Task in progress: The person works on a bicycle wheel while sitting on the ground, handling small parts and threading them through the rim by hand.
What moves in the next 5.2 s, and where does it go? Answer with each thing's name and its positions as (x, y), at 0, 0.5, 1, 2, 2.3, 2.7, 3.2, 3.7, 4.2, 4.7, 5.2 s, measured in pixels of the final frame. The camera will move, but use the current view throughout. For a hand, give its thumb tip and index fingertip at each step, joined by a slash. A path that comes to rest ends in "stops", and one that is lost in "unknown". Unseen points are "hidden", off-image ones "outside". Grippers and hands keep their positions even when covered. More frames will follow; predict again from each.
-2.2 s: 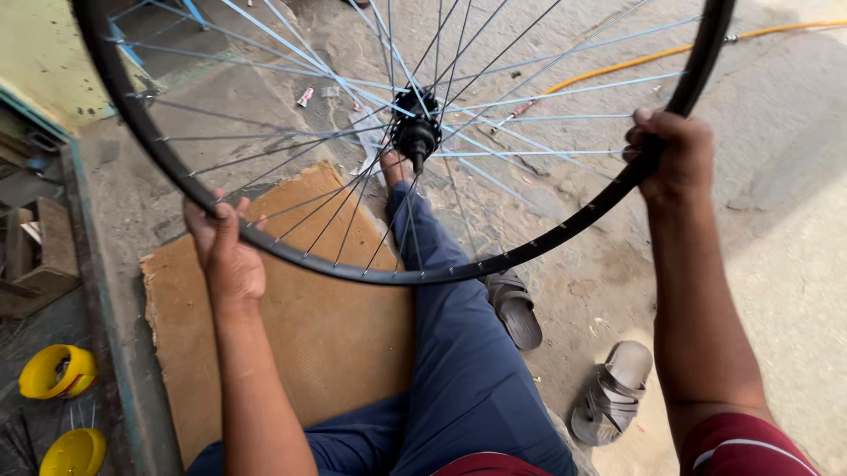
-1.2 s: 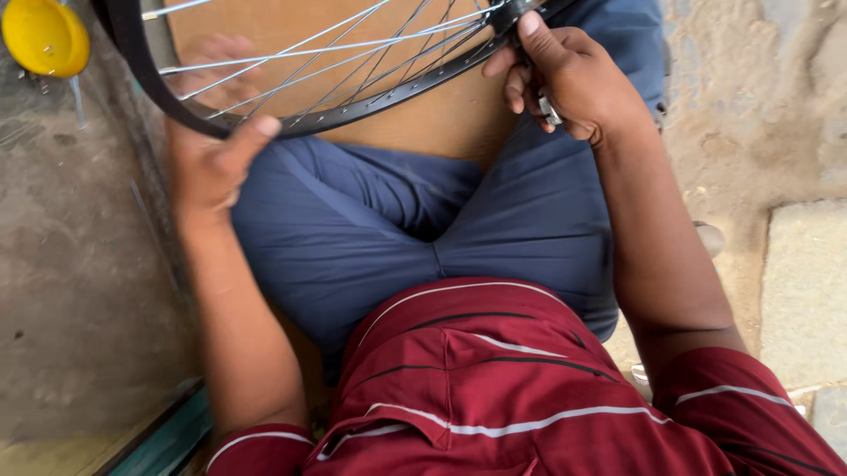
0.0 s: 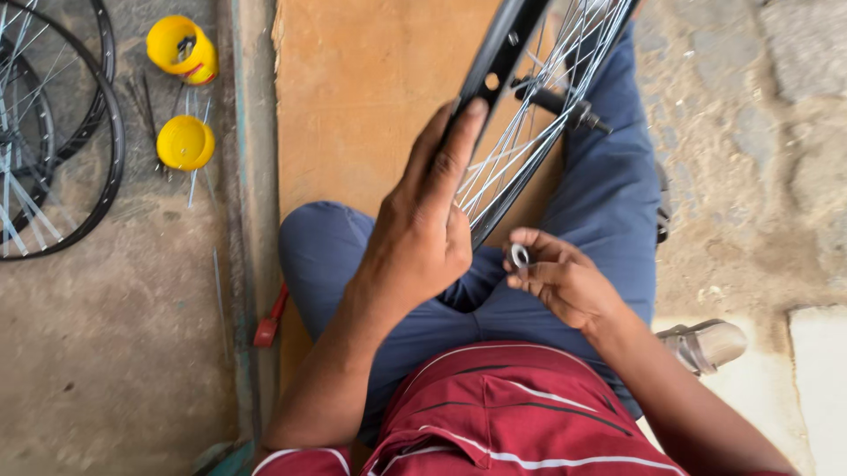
black spoked bicycle wheel: (553, 102) (599, 106) (611, 114) (598, 92) (587, 91) (577, 93) (576, 82) (577, 88) (574, 89) (592, 87) (604, 89)
round silver spoke wrench: (519, 257) (507, 137) (490, 138) (537, 148) (561, 136) (567, 142) (578, 117) (636, 124) hidden hidden hidden
left hand: (447, 198)/(467, 116) (425, 211)/(444, 150) (422, 216)/(440, 155) (508, 220)/(500, 152) (509, 217)/(477, 132) (511, 221)/(486, 128) (527, 216)/(482, 140) (519, 218)/(509, 124) (544, 206)/(538, 141) (564, 226)/(564, 155) (551, 226)/(549, 158)
right hand: (525, 272)/(513, 239) (481, 162)/(521, 117) (490, 161)/(489, 117) (511, 171)/(524, 150) (592, 176)/(588, 147) (518, 172)/(560, 129) (569, 132)/(598, 113) (634, 122)/(638, 94) (565, 161)/(572, 128) (551, 173)/(547, 146) (602, 139)/(549, 138)

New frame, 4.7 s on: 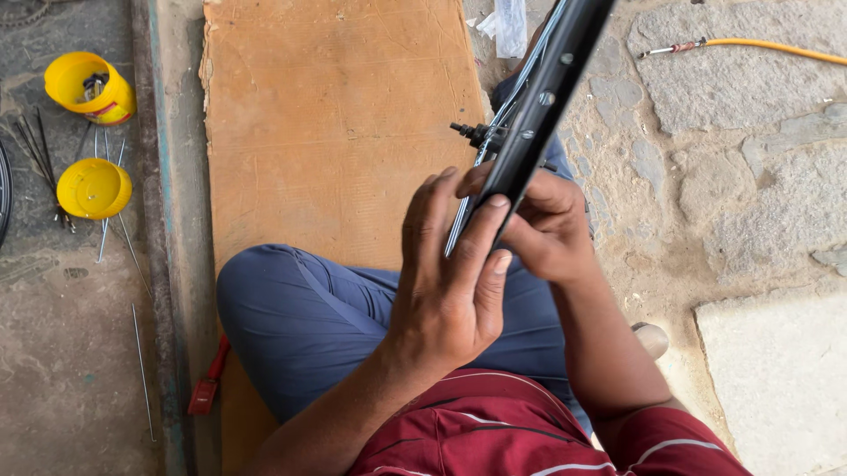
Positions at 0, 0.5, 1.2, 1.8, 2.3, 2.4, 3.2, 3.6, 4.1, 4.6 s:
black spoked bicycle wheel: (513, 143) (523, 144) (547, 144) (538, 149) (537, 155) (532, 155) (537, 159) (551, 168) (562, 179) (556, 173)
round silver spoke wrench: hidden hidden (507, 205) (505, 198) (487, 193) (484, 192) (454, 184) (471, 192) (491, 201) (497, 212)
left hand: (509, 257)/(501, 198) (498, 259)/(489, 201) (501, 253)/(495, 199) (498, 260)/(490, 204) (519, 281)/(475, 218) (522, 284)/(481, 223) (476, 261)/(495, 201) (507, 263)/(510, 206) (525, 279)/(531, 222) (529, 284)/(462, 214)
right hand: (487, 214)/(480, 192) (522, 182)/(479, 184) (497, 230)/(486, 183) (477, 211)/(475, 182) (492, 219)/(511, 198) (494, 216)/(512, 200) (490, 201)/(463, 177) (512, 221)/(488, 197) (469, 226)/(475, 173) (469, 241)/(481, 180)

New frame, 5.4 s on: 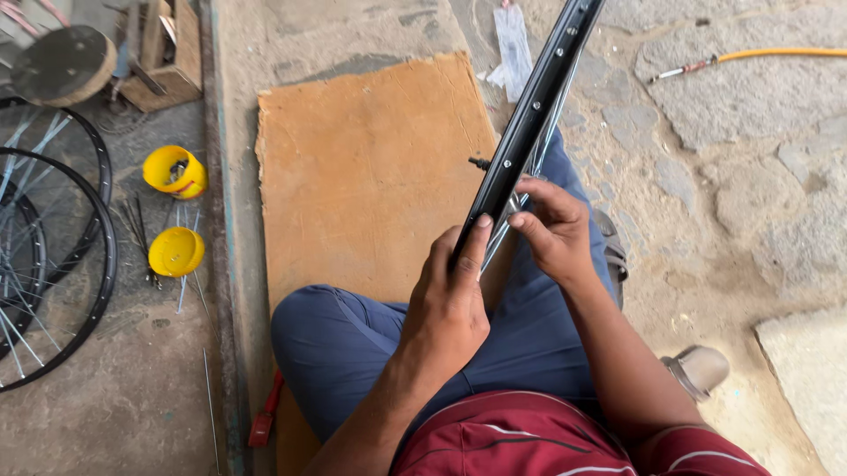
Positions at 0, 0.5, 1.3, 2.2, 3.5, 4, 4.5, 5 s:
black spoked bicycle wheel: (511, 169) (516, 185) (511, 170) (525, 188) (527, 199) (529, 198) (519, 194) (525, 201)
round silver spoke wrench: (516, 204) (491, 219) (533, 217) (486, 242) (561, 263) (539, 250) (516, 238) (504, 206)
left hand: (472, 266)/(483, 210) (482, 275)/(467, 227) (468, 272)/(482, 221) (507, 298)/(495, 250) (510, 324)/(504, 281) (505, 328)/(496, 285) (489, 308)/(483, 264) (496, 312)/(487, 269)
right hand: (513, 216)/(517, 188) (473, 234)/(484, 195) (538, 243)/(549, 205) (478, 254)/(483, 203) (555, 292)/(569, 239) (541, 214)/(492, 225) (508, 250)/(496, 197) (528, 250)/(510, 225)

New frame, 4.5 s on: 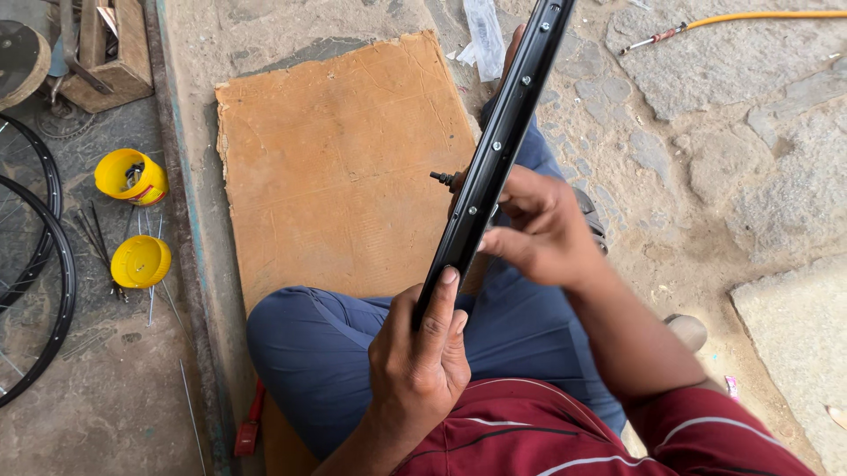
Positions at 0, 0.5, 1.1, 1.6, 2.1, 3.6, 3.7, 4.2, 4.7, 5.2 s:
black spoked bicycle wheel: (487, 185) (495, 192) (484, 168) (467, 181) (486, 187) (470, 197) (470, 192) (471, 185) stops
round silver spoke wrench: (487, 233) (473, 198) (539, 117) (470, 219) (462, 242) hidden hidden (456, 232) hidden hidden
left hand: (463, 311)/(452, 267) (470, 313)/(457, 270) (442, 282)/(425, 229) (449, 275)/(441, 228) (458, 288)/(441, 241) (453, 284)/(453, 233) (464, 286)/(452, 235) (449, 282)/(438, 233) (479, 291)/(415, 241) (474, 282)/(447, 231)
right hand: (479, 246)/(463, 188) (501, 245)/(480, 218) (540, 118)/(545, 92) (466, 227)/(465, 198) (471, 233)/(446, 224) (472, 241)/(449, 218) (482, 205)/(441, 215) (466, 244)/(430, 224) (448, 238)/(448, 212) (510, 185)/(479, 170)

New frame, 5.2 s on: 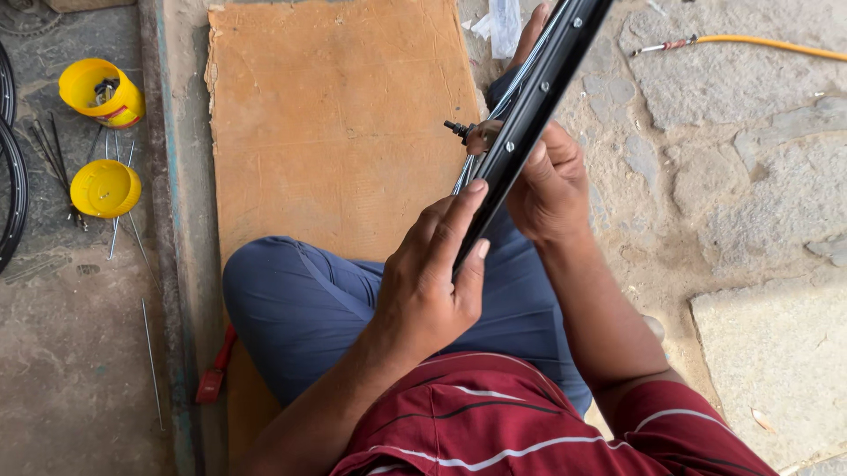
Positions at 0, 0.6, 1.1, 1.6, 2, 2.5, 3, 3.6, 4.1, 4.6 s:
black spoked bicycle wheel: (506, 143) (495, 156) (503, 154) (497, 151) (497, 149) (494, 148) (507, 155) (502, 156) (515, 151) (515, 140)
round silver spoke wrench: hidden hidden hidden hidden (467, 205) hidden hidden hidden (486, 183) (474, 188)
left hand: (487, 248)/(473, 188) (487, 260)/(477, 198) (491, 259)/(482, 198) (464, 254)/(460, 199) (468, 250)/(461, 195) (465, 255)/(405, 188) (494, 269)/(439, 206) (494, 253)/(439, 190) (507, 264)/(454, 205) (486, 262)/(483, 206)
right hand: (536, 152)/(504, 133) (517, 180)/(475, 176) (454, 181)/(462, 171) (469, 202)/(459, 173) (436, 199)/(433, 179) (472, 216)/(465, 165) (479, 199)/(499, 187) (491, 214)/(496, 159) (519, 224)/(494, 205) (489, 168)/(488, 150)

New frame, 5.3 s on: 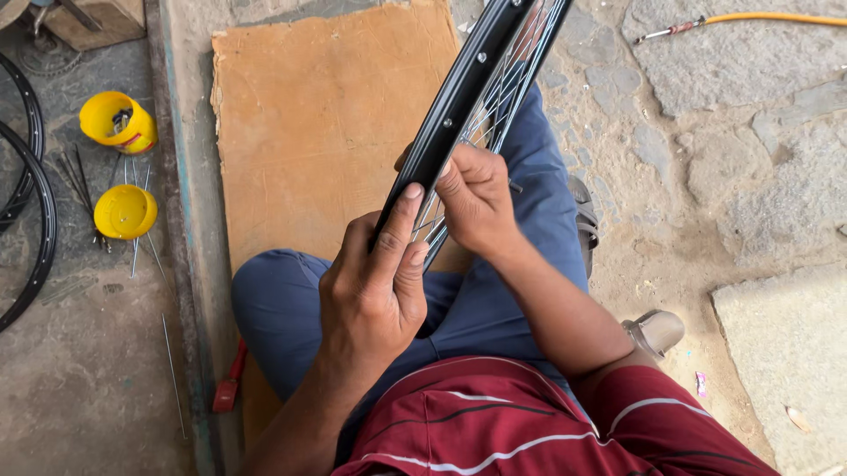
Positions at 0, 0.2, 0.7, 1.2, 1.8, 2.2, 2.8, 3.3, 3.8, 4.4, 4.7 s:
black spoked bicycle wheel: (463, 143) (456, 161) (462, 162) (465, 150) (466, 164) (460, 165) (467, 172) (437, 190) (387, 204) (368, 206) (396, 192)
round silver spoke wrench: (434, 198) (430, 200) hidden hidden hidden hidden hidden hidden (457, 195) hidden hidden
left hand: (423, 244)/(412, 191) (414, 235)/(403, 186) (451, 259)/(391, 198) (442, 257)/(424, 208) (441, 261)/(427, 211) (444, 265)/(430, 215) (463, 279)/(448, 229) (457, 279)/(441, 230) (423, 254)/(394, 210) (427, 243)/(381, 215) (445, 241)/(410, 194)
right hand: (434, 166)/(412, 166) (449, 211)/(429, 185) (452, 243)/(429, 190) (464, 179)/(457, 153) (459, 199)/(443, 192) (445, 234)/(429, 209) (495, 236)/(441, 226) (492, 207)/(465, 209) (446, 199)/(439, 189) (440, 187)/(429, 152) (447, 141)/(426, 131)

